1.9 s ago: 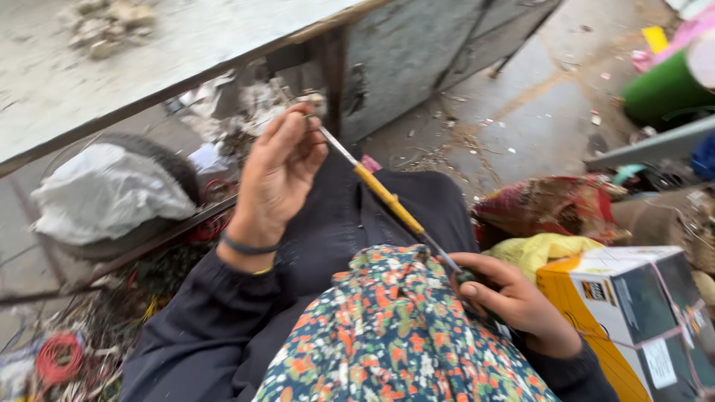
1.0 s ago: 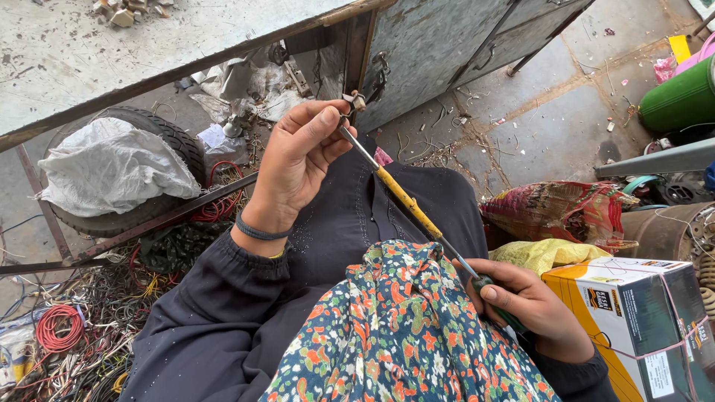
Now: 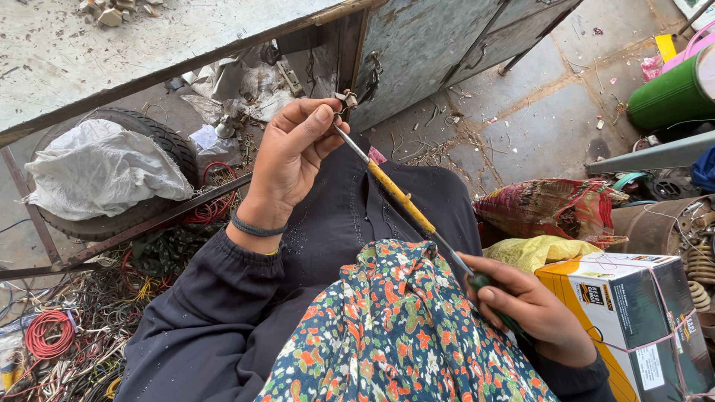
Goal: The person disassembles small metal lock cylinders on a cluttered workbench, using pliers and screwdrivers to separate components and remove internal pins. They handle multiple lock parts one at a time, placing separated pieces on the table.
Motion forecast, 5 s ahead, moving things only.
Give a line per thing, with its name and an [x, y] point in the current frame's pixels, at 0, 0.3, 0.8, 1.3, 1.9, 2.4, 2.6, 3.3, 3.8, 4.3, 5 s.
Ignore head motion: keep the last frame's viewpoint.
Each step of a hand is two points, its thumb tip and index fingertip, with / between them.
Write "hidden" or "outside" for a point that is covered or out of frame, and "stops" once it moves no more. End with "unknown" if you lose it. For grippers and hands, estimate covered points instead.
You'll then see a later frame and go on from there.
long screwdriver with yellow-taped shaft and green handle: [418, 217] [418, 209] [410, 202] [405, 210] [413, 204] [420, 197] [416, 202] [415, 206] [420, 205] [431, 207] [479, 125]
small metal lock part: [344, 104] [340, 102] [329, 94] [333, 92] [341, 96] [347, 101] [347, 100] [350, 101] [359, 102] [368, 105] [392, 124]
left hand: [320, 112]/[329, 106] [320, 109]/[330, 101] [310, 100]/[319, 92] [312, 99]/[322, 92] [321, 104]/[327, 95] [327, 106]/[334, 99] [326, 106]/[334, 100] [330, 107]/[338, 99] [335, 111]/[345, 102] [343, 115]/[354, 106] [383, 141]/[390, 128]
right hand: [482, 293]/[459, 257] [469, 286]/[462, 249] [461, 277]/[457, 241] [476, 281]/[444, 256] [457, 270]/[457, 238] [467, 259]/[468, 231] [467, 266]/[460, 236] [464, 274]/[460, 251] [470, 268]/[454, 250] [464, 270]/[464, 249] [427, 189]/[432, 168]

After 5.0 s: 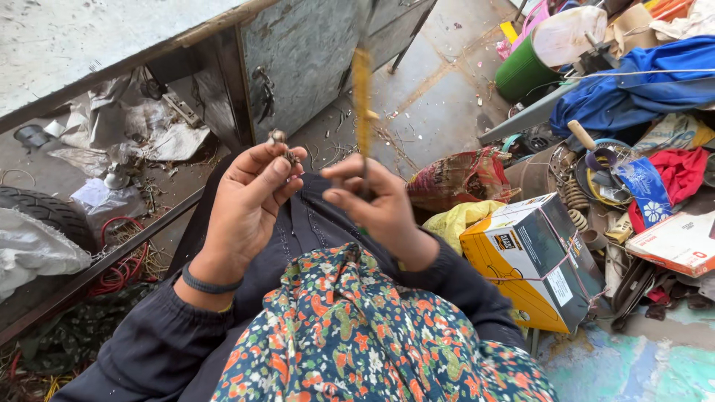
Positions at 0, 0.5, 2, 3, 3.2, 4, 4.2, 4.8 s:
long screwdriver with yellow-taped shaft and green handle: [363, 128] [379, 112] [356, 120] [358, 104] [330, 115] [350, 171] [334, 190] [316, 216]
small metal lock part: [281, 145] [303, 167] [317, 174] [300, 153] [259, 129] [195, 106] [196, 109] [215, 119]
left hand: [277, 163]/[281, 149] [297, 183]/[298, 167] [309, 192]/[312, 180] [289, 174]/[296, 156] [243, 148]/[250, 128] [182, 129]/[189, 115] [188, 134]/[191, 116] [190, 133]/[205, 115]
right hand: [333, 199]/[332, 178] [329, 182]/[327, 172] [328, 185]/[329, 182] [345, 189]/[350, 162] [344, 213]/[339, 180] [366, 250]/[356, 237] [356, 263]/[344, 227] [353, 257]/[332, 246]

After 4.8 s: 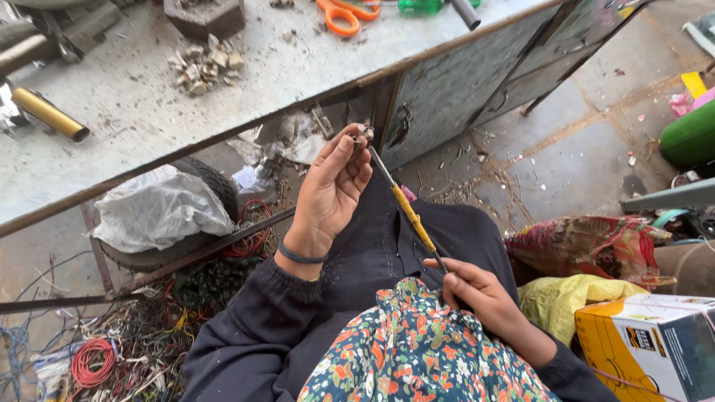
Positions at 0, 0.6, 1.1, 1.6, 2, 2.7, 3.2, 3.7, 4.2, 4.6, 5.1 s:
long screwdriver with yellow-taped shaft and green handle: [421, 232] [413, 238] [415, 239] [413, 237] [418, 236] [421, 239] [428, 232] [488, 194] [501, 192] [473, 193] [450, 202]
small metal lock part: [363, 134] [364, 141] [363, 141] [364, 146] [369, 142] [372, 149] [374, 142] [425, 193] [459, 257] [448, 259] [441, 255]
left hand: [342, 143]/[355, 129] [339, 148]/[354, 135] [342, 146]/[357, 138] [343, 145]/[359, 139] [347, 148]/[361, 132] [351, 152]/[361, 141] [355, 151]/[363, 140] [411, 198]/[417, 178] [444, 239]/[455, 239] [435, 245]/[444, 248] [435, 252]/[449, 232]
right hand: [450, 279]/[430, 264] [442, 282]/[419, 270] [442, 280]/[419, 270] [442, 281]/[419, 270] [445, 279]/[423, 269] [446, 280]/[428, 265] [452, 273]/[439, 254] [472, 266]/[472, 246] [464, 278]/[474, 248] [455, 274]/[467, 243] [447, 268]/[448, 251]

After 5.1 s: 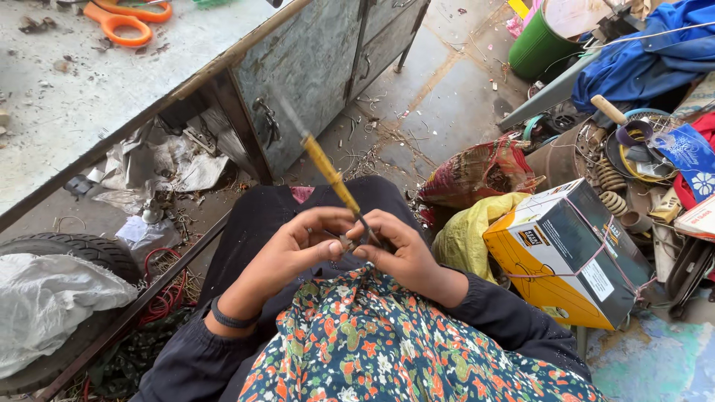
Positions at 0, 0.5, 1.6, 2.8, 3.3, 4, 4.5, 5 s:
long screwdriver with yellow-taped shaft and green handle: [337, 188] [370, 154] [303, 230] [299, 228] [321, 188] [446, 109] [383, 158] [349, 184]
small metal lock part: [347, 243] [284, 188] [174, 174] [169, 173] [166, 167] [276, 189] [269, 198] [255, 170]
left hand: [338, 244]/[348, 217] [270, 189]/[280, 177] [152, 177]/[160, 155] [164, 179]/[160, 164] [169, 178]/[151, 148] [272, 199]/[258, 163] [256, 186]/[258, 163] [253, 186]/[246, 167]
right hand: [358, 253]/[352, 236] [367, 232]/[359, 199] [361, 284]/[338, 252] [351, 279]/[332, 239] [361, 255]/[347, 222] [411, 193]/[411, 173] [394, 219]/[392, 186] [378, 228]/[371, 201]

